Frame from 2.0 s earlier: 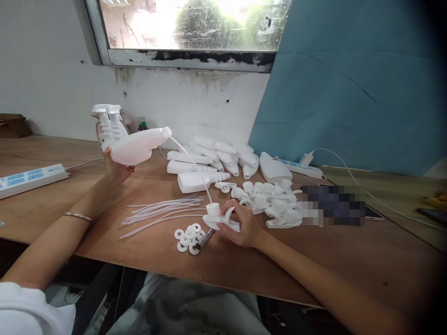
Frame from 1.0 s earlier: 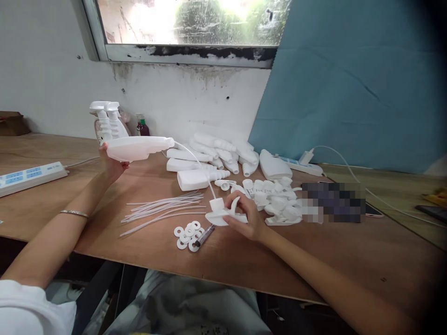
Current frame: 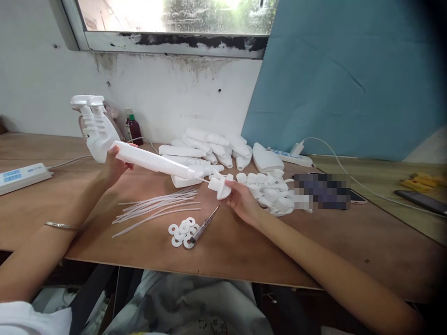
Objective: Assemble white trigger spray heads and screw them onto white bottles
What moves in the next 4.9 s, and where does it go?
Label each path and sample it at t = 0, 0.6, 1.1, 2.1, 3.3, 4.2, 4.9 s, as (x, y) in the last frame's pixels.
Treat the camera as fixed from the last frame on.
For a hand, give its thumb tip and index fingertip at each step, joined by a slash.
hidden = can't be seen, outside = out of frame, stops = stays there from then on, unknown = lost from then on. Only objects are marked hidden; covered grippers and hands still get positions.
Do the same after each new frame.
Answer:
white plastic bottle: (150, 161) (168, 169) (171, 171) (172, 175) (173, 170) (166, 175) (170, 173)
white trigger spray head with tube: (220, 187) (230, 184) (232, 188) (233, 191) (233, 192) (229, 195) (232, 192)
left hand: (121, 147)/(136, 148) (141, 151)/(147, 159) (143, 154)/(153, 163) (146, 160)/(158, 162) (151, 166)/(149, 151) (143, 156)/(144, 158) (149, 164)/(150, 152)
right hand: (225, 181)/(223, 183) (229, 182)/(226, 180) (226, 194)/(228, 179) (217, 196)/(228, 185) (217, 195)/(227, 186) (214, 200)/(225, 191) (217, 196)/(227, 187)

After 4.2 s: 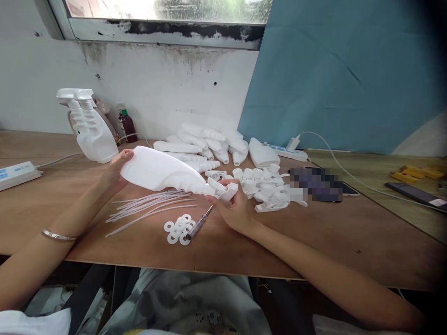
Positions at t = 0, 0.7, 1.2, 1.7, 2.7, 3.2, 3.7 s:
white trigger spray head with tube: (225, 191) (228, 188) (224, 192) (224, 190) (226, 185) (222, 184) (215, 191)
left hand: (136, 153)/(137, 154) (142, 161)/(143, 148) (136, 156)/(146, 156) (142, 163)/(150, 155) (150, 181)/(145, 162) (148, 170)/(141, 161) (136, 168)/(129, 165)
right hand: (209, 196)/(220, 187) (212, 192)/(223, 183) (210, 197)/(219, 187) (210, 194)/(219, 185) (211, 189)/(215, 186) (216, 181)/(210, 180) (216, 177)/(205, 187)

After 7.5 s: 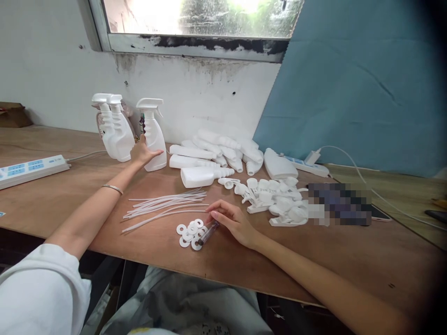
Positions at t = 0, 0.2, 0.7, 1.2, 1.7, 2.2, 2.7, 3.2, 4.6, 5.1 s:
white plastic bottle: (153, 144) (152, 144) (144, 140) (137, 138) (130, 137) (135, 139) stops
white trigger spray head with tube: (149, 105) (147, 104) (139, 104) (131, 102) (124, 102) (129, 102) stops
white trigger spray head: (228, 182) (228, 182) (228, 182) (228, 182) (228, 182) (228, 182) (228, 182) (228, 182) (200, 208) (201, 207)
left hand: (163, 151)/(147, 139) (162, 152)/(146, 139) (152, 151)/(134, 141) (145, 161)/(129, 155) (143, 160)/(125, 159) (142, 162)/(129, 164) (164, 172)/(154, 172) (187, 219)/(183, 217) (201, 204)/(198, 203) (204, 203)/(199, 205)
right hand: (212, 211)/(208, 213) (211, 213)/(208, 213) (211, 214)/(208, 213) (211, 214)/(209, 213) (210, 214)/(208, 214) (212, 213)/(210, 213) (232, 198)/(225, 194) (232, 188)/(230, 188) (211, 201)/(214, 204) (213, 201)/(215, 204)

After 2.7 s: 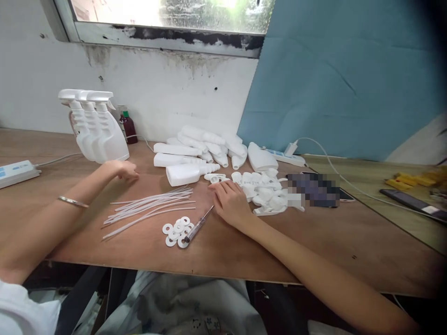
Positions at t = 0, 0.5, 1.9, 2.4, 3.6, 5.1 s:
white trigger spray head: (215, 178) (213, 177) (184, 206) (186, 205) (186, 204) (181, 203)
white ring washer: (168, 228) (168, 228) hidden hidden (169, 196) hidden
left hand: (147, 172)/(137, 172) (172, 218)/(168, 216) (185, 202)/(183, 201) (188, 201)/(184, 203) (189, 203)/(185, 205) (189, 210)/(183, 203)
right hand: (217, 193)/(210, 190) (217, 184)/(215, 184) (196, 198)/(199, 201) (198, 198)/(201, 201) (187, 212)/(185, 201) (193, 211)/(189, 206)

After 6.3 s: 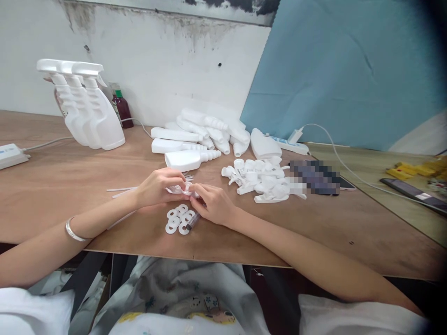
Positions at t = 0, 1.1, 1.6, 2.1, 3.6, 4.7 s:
thin white dip tube: hidden hidden hidden hidden (139, 192) (145, 131)
left hand: (190, 198)/(183, 193) (190, 200)/(187, 187) (190, 200)/(187, 190) (191, 199)/(184, 189) (157, 183)/(150, 186) (170, 154)/(163, 152)
right hand: (194, 197)/(187, 194) (193, 198)/(190, 185) stops

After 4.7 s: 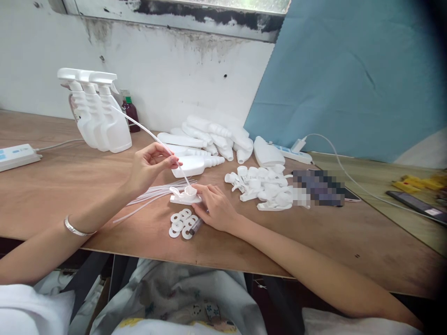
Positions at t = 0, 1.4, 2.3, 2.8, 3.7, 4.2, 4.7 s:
thin white dip tube: (155, 137) (163, 131) (211, 133) (196, 125) (201, 151) (191, 152) (203, 139)
left hand: (177, 158)/(171, 157) (191, 180)/(188, 178) (197, 184)/(189, 182) (196, 183)/(185, 181) (196, 186)/(187, 185) stops

